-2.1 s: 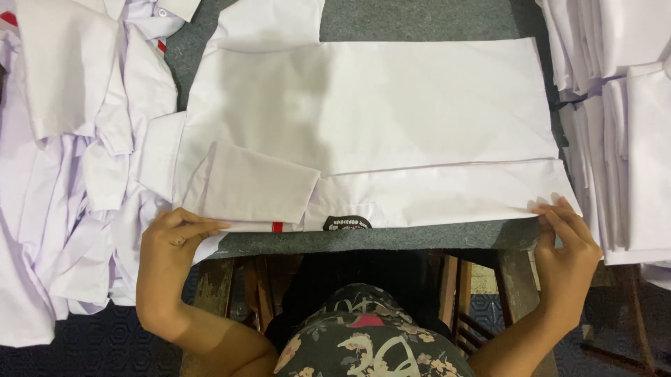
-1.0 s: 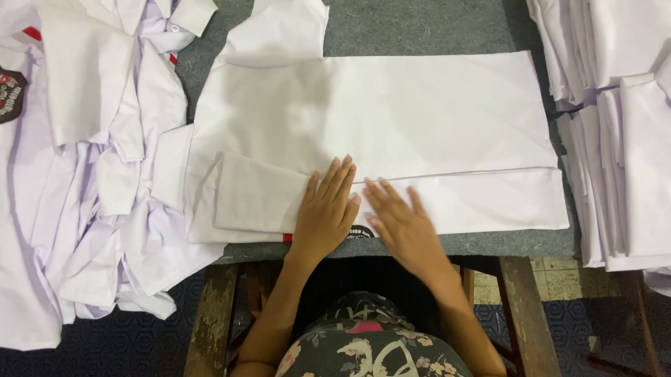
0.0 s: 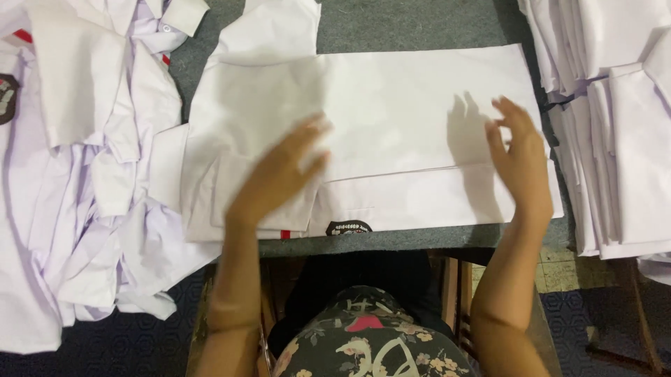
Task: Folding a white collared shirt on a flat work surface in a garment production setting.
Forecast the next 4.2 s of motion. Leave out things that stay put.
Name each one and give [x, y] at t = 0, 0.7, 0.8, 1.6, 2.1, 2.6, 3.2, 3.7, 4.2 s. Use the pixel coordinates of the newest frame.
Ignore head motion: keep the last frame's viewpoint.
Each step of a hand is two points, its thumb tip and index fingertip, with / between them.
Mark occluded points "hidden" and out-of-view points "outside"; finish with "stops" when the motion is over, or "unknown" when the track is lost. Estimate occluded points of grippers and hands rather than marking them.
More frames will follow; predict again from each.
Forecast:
left hand: [325, 155]/[330, 125] [217, 48]/[215, 59] [216, 48]/[211, 60] [205, 134]/[184, 141] [231, 67]/[205, 106] [212, 173]/[226, 164] [190, 103]/[187, 119] [205, 111]/[192, 105] [193, 106]/[190, 109]
right hand: [492, 124]/[491, 100] [482, 60]/[485, 44] [484, 60]/[481, 46] [518, 140]/[507, 126] [493, 126]/[482, 120] [455, 138]/[448, 127] [516, 117]/[508, 102] [524, 109]/[535, 89] [530, 114]/[536, 89]

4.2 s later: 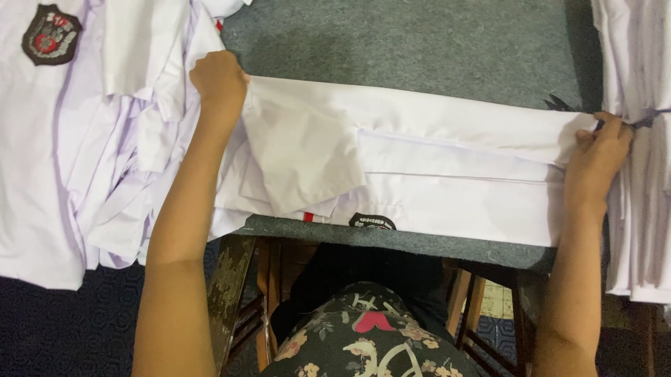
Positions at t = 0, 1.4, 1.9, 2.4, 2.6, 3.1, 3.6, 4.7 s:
left hand: [237, 75]/[233, 78] [373, 124]/[367, 89] [333, 104]/[332, 74] [304, 74]/[279, 45] [368, 102]/[372, 61] [374, 113]/[372, 77] stops
right hand: [585, 139]/[597, 114] [528, 122]/[540, 103] [532, 123]/[556, 100] [529, 116]/[546, 92] [411, 120]/[398, 97] [400, 114]/[389, 92] [385, 139]/[379, 109] [540, 137]/[584, 119]

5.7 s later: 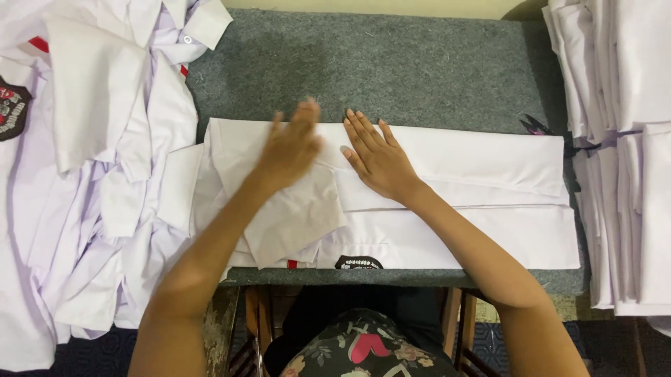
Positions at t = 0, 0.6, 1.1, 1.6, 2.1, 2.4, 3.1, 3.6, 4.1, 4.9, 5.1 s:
left hand: [318, 140]/[319, 107] [264, 120]/[241, 95] [265, 120]/[241, 96] [373, 162]/[379, 130] [373, 164]/[379, 131] [372, 164]/[379, 132] [373, 163]/[380, 132] [369, 162]/[378, 136] [281, 165]/[288, 143] [253, 150]/[282, 134] [253, 150]/[284, 136]
right hand: [344, 152]/[343, 123] [402, 152]/[400, 126] [507, 154]/[514, 132] [378, 165]/[377, 137] [446, 161]/[441, 137] [508, 158]/[509, 136] [407, 192]/[403, 163] [516, 181]/[516, 155] [338, 230]/[320, 207] [325, 260]/[306, 232] [346, 284]/[325, 262]

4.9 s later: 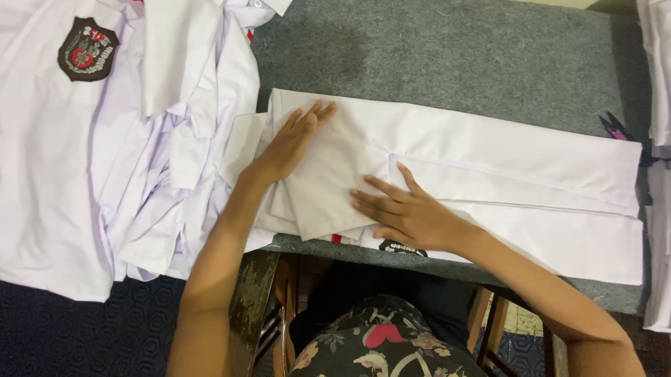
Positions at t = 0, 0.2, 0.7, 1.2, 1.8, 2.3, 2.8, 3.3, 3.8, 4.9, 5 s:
left hand: [313, 120]/[339, 109] [313, 120]/[341, 110] [317, 125]/[342, 116] [319, 126]/[343, 117] [320, 127]/[342, 117] [322, 129]/[342, 117] [322, 130]/[342, 117] [285, 106]/[324, 101] [292, 113]/[330, 108] [290, 110]/[339, 120] [274, 107]/[339, 126]
right hand: [371, 238]/[354, 208] [391, 265]/[370, 241] [362, 229]/[359, 209] [380, 279]/[403, 270] [397, 271]/[397, 266] [353, 234]/[353, 225] [336, 271]/[344, 264] [327, 213]/[315, 180] [311, 290]/[305, 272] [320, 203]/[317, 204] [326, 163]/[331, 160]

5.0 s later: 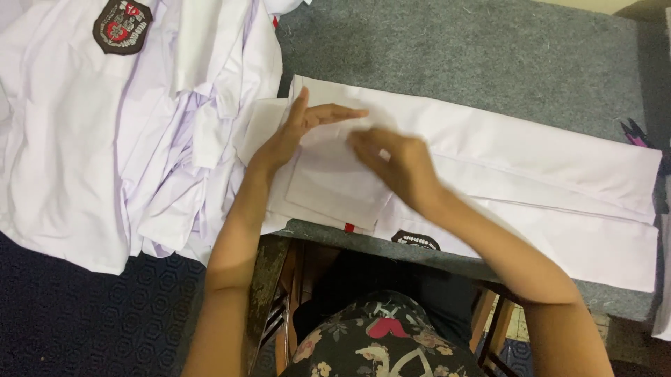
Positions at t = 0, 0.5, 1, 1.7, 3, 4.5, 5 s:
left hand: [301, 87]/[361, 112] [322, 100]/[324, 102] [323, 103]/[313, 92] [353, 128]/[336, 94] [355, 123]/[334, 89] [489, 171]/[552, 152] [635, 184]/[633, 177]
right hand: [348, 146]/[352, 144] [423, 101]/[418, 89] [398, 117]/[412, 102] [346, 136]/[352, 104] [602, 148]/[618, 123] [511, 193]/[537, 152] [611, 288]/[667, 288]

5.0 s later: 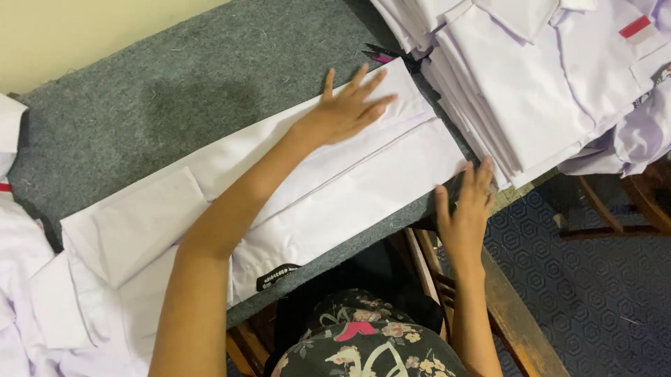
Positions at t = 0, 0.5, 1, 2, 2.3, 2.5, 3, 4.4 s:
white collared shirt: [262, 205] [263, 205] [261, 201] [258, 208] [256, 207] [256, 206] [255, 206] [249, 206]
left hand: [386, 108]/[397, 92] [369, 98]/[377, 80] [351, 85]/[356, 81] [306, 85]/[336, 82] [347, 89]/[347, 71] [345, 90]/[345, 73] [351, 91]/[349, 77] [363, 143]/[358, 108]
right hand: [438, 188]/[469, 159] [421, 191]/[448, 181] [417, 196]/[421, 188] [368, 220]/[360, 202] [372, 214]/[359, 191] [389, 204]/[372, 186] [401, 208]/[371, 191] [377, 222]/[368, 197]

